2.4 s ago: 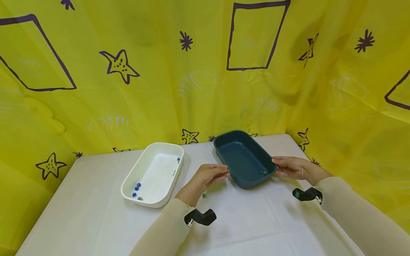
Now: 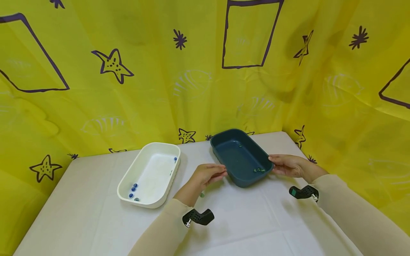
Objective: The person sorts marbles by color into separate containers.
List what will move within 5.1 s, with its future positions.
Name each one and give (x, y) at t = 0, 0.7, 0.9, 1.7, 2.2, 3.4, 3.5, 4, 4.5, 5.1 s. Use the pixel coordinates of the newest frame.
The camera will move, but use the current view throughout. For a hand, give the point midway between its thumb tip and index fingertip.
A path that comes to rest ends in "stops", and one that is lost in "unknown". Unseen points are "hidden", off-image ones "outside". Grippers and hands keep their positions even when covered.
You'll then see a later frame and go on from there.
green glass marble: (202, 194) (202, 194) hidden hidden hidden hidden hidden (202, 189) (205, 186) (208, 182)
left hand: (227, 169) (209, 181) (206, 187) (205, 194) (206, 196) (204, 194) (204, 193) (204, 189) (206, 186) (210, 182)

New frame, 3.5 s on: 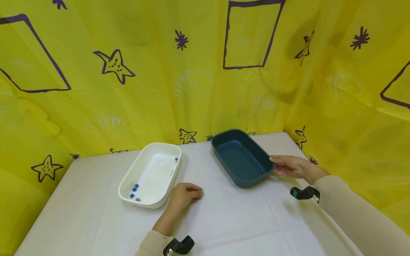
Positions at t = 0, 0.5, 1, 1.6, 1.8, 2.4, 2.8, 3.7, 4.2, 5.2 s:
green glass marble: hidden (203, 189) (206, 187) (209, 183) (212, 181) (220, 175) (223, 171) (229, 167) (232, 167) (260, 173)
left hand: (205, 193) (205, 189) (207, 186) (211, 182) (213, 181) (222, 174) (225, 170) (232, 167) stops

